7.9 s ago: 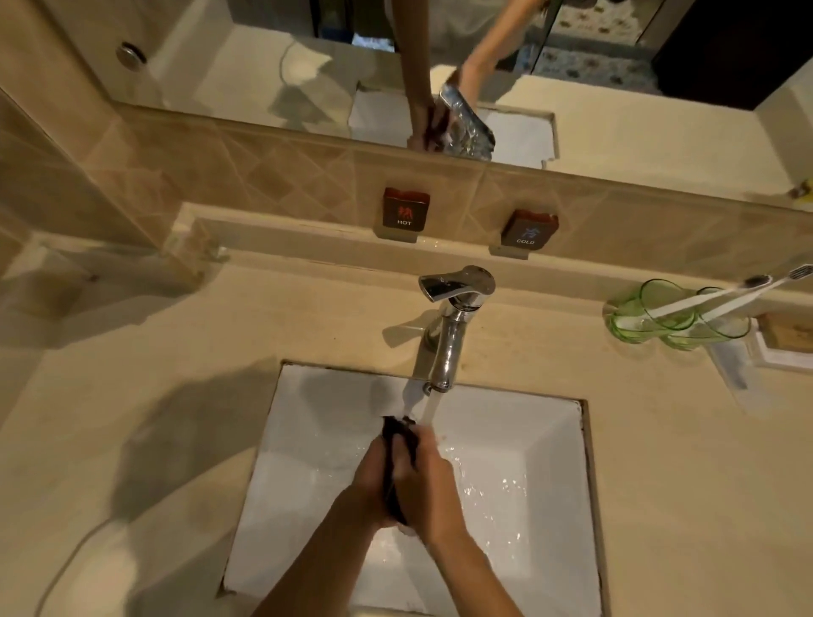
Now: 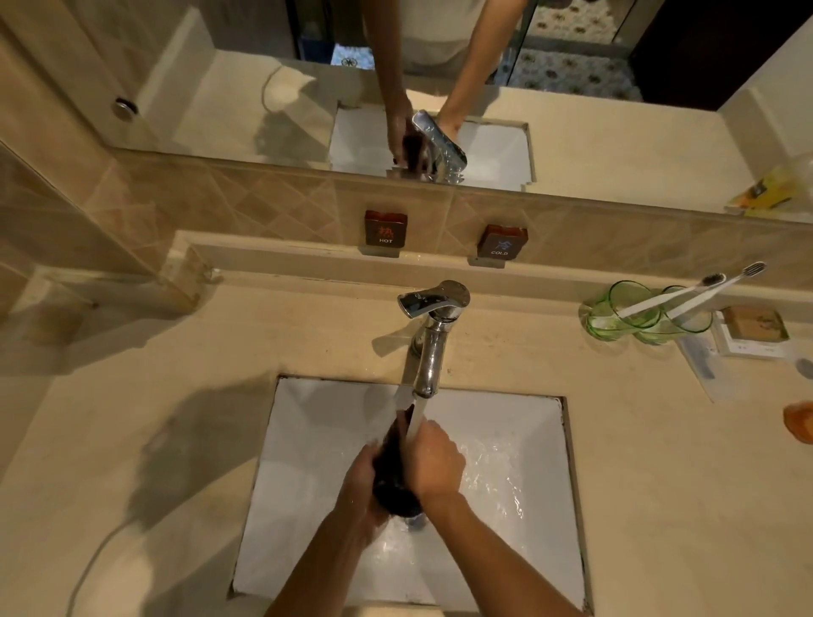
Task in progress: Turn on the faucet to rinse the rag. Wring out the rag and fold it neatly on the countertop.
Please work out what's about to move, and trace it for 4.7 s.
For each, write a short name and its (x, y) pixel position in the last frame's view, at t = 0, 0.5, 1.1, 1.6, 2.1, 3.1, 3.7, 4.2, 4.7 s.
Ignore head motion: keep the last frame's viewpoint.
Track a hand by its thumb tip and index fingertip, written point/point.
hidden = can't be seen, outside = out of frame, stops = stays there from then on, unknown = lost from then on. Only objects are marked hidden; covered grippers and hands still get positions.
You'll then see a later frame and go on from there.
purple rag: (395, 473) (399, 476) (404, 479) (418, 466) (433, 478) (392, 538) (441, 572) (513, 580) (506, 538)
chrome faucet lever: (434, 300) (434, 300) (434, 300) (428, 306) (423, 315) stops

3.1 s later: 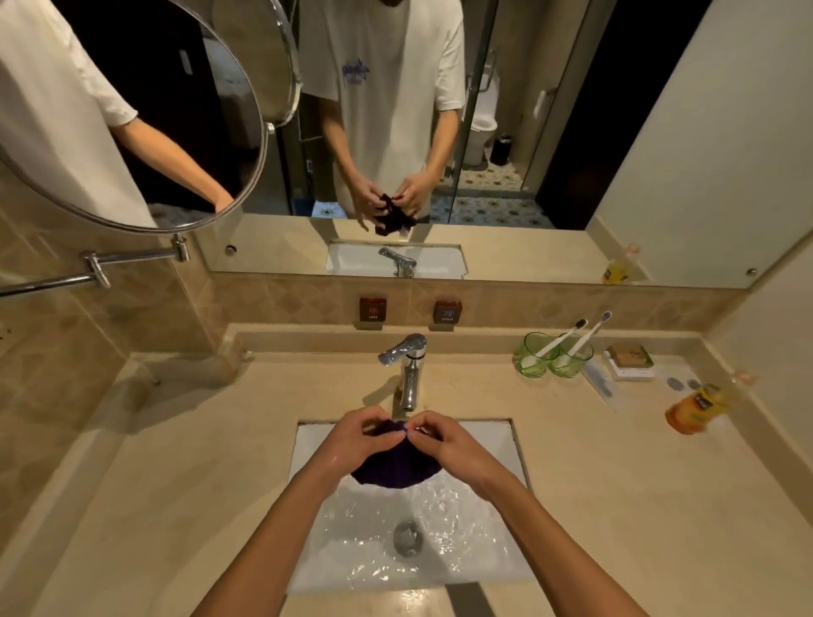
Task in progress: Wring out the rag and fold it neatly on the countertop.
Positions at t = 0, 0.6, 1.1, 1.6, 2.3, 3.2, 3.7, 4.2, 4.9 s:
purple rag: (396, 459) (423, 444) (455, 431) (450, 414) (450, 401) (467, 387) (485, 357) (477, 347) (487, 356)
left hand: (407, 433)/(397, 434) (411, 444)/(396, 429) (420, 390)/(441, 365) (369, 387)/(394, 383) (347, 305)/(359, 309) (327, 260)/(347, 281) (397, 250)/(334, 245) (399, 229)/(446, 212) (505, 134)/(536, 208)
right hand: (406, 428)/(402, 433) (434, 394)/(431, 412) (440, 345)/(441, 366) (445, 326)/(462, 350) (511, 351)/(512, 348) (570, 318)/(578, 339) (586, 213)/(630, 240) (501, 237)/(534, 257) (497, 176)/(500, 204)

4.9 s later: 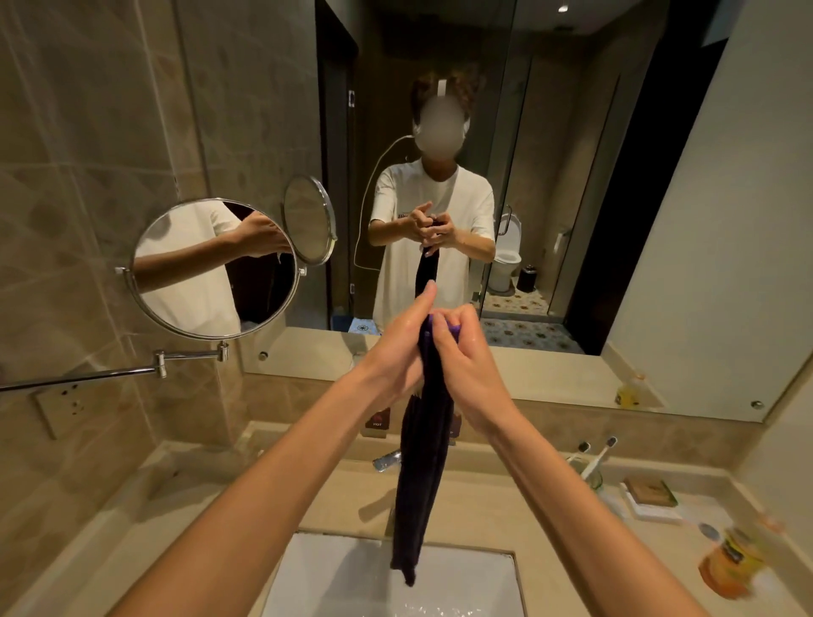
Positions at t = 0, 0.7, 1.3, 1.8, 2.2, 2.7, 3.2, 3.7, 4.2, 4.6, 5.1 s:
purple rag: (424, 448) (437, 484) (431, 464) (437, 420) (457, 448) (461, 463) (437, 432) (427, 446) (425, 481) (410, 530) (379, 542)
left hand: (440, 286)/(456, 335) (409, 418)/(403, 355) (459, 487)/(458, 470) (417, 529)/(417, 519) (390, 510)/(399, 488) (445, 404)/(446, 399) (442, 354)/(449, 358) (376, 396)/(408, 428) (431, 516)/(444, 494) (411, 509)/(435, 530) (366, 476)/(412, 492)
right hand: (435, 312)/(436, 331) (409, 351)/(400, 339) (431, 314)/(427, 336) (474, 256)/(464, 277) (545, 312)/(537, 334) (489, 363)/(484, 374) (423, 370)/(432, 354) (418, 385)/(433, 384) (429, 423)/(431, 424) (418, 456)/(417, 476) (374, 518)/(361, 490)

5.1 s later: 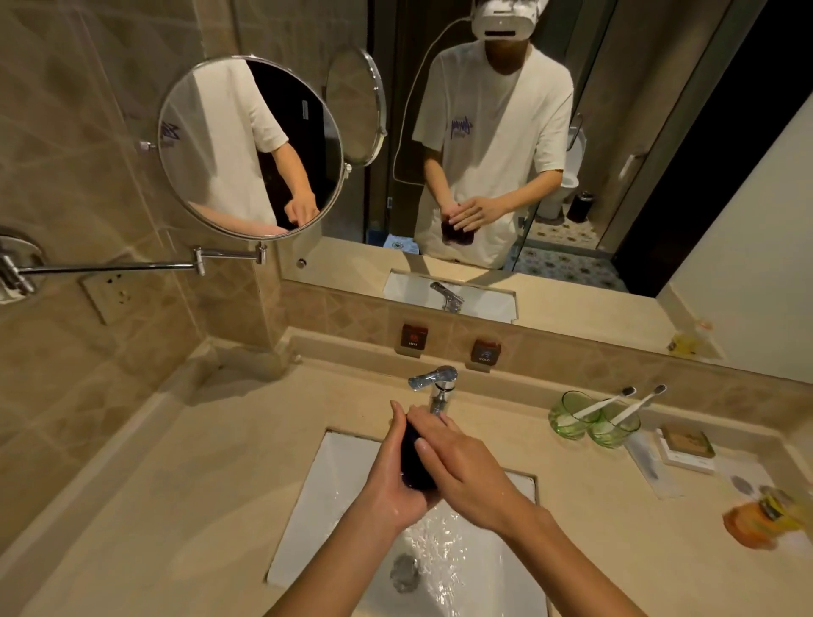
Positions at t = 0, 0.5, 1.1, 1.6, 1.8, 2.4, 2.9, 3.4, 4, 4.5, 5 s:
purple rag: (415, 461) (439, 433) (454, 340) (427, 345) (424, 359) (463, 386) (438, 388) (418, 394) (422, 374) (421, 381) (421, 313)
left hand: (406, 397)/(450, 417) (468, 452)/(468, 407) (457, 368)/(489, 376) (439, 386)/(440, 374) (435, 397)/(437, 385) (467, 327)/(509, 383) (473, 439)/(470, 406) (433, 410)/(426, 402) (447, 416)/(445, 401) (422, 402)/(421, 398) (442, 369)/(434, 348)
right hand: (414, 440)/(400, 409) (499, 451)/(459, 422) (448, 361)/(428, 335) (431, 335)/(437, 305) (430, 371)/(442, 340) (467, 342)/(465, 334) (429, 350)/(424, 335) (433, 366)/(435, 354) (437, 361)/(436, 345) (441, 389)/(434, 372) (462, 357)/(418, 301)

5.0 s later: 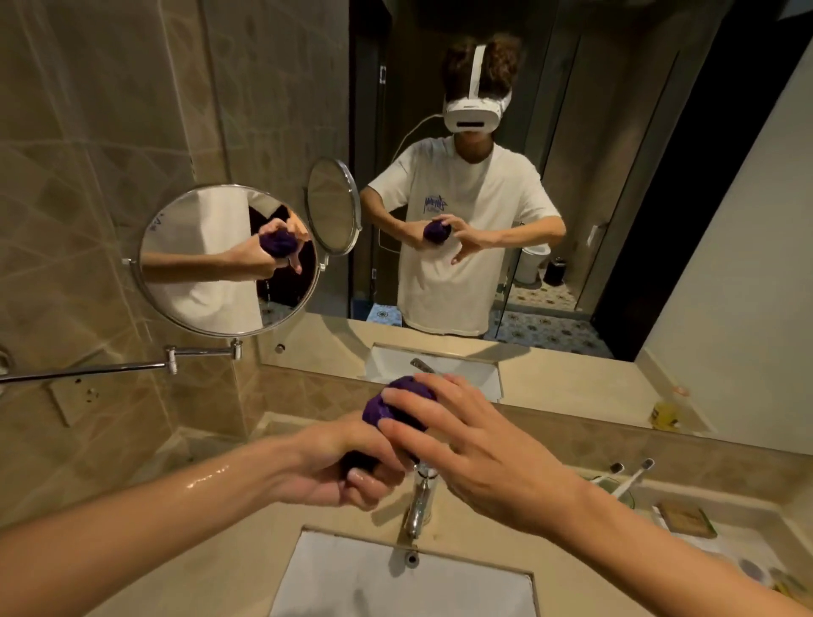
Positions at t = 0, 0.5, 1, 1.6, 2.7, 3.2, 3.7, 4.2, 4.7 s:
purple rag: (389, 417) (410, 442) (409, 422) (427, 443) (438, 435) (432, 429) (388, 452) (387, 427) (415, 460)
left hand: (411, 479)/(402, 455) (429, 497)/(416, 469) (411, 451)/(407, 446) (431, 483)/(424, 467) (447, 423)/(433, 408) (439, 344)/(443, 365) (456, 299)/(460, 313) (404, 320)/(396, 317) (344, 384)/(359, 369)
right hand: (433, 459)/(384, 409) (422, 387)/(424, 390) (418, 399)/(415, 394) (450, 466)/(449, 457) (454, 406)/(442, 372) (454, 372)/(441, 336) (466, 343)/(487, 334) (484, 355)/(480, 357) (475, 276)/(448, 303)

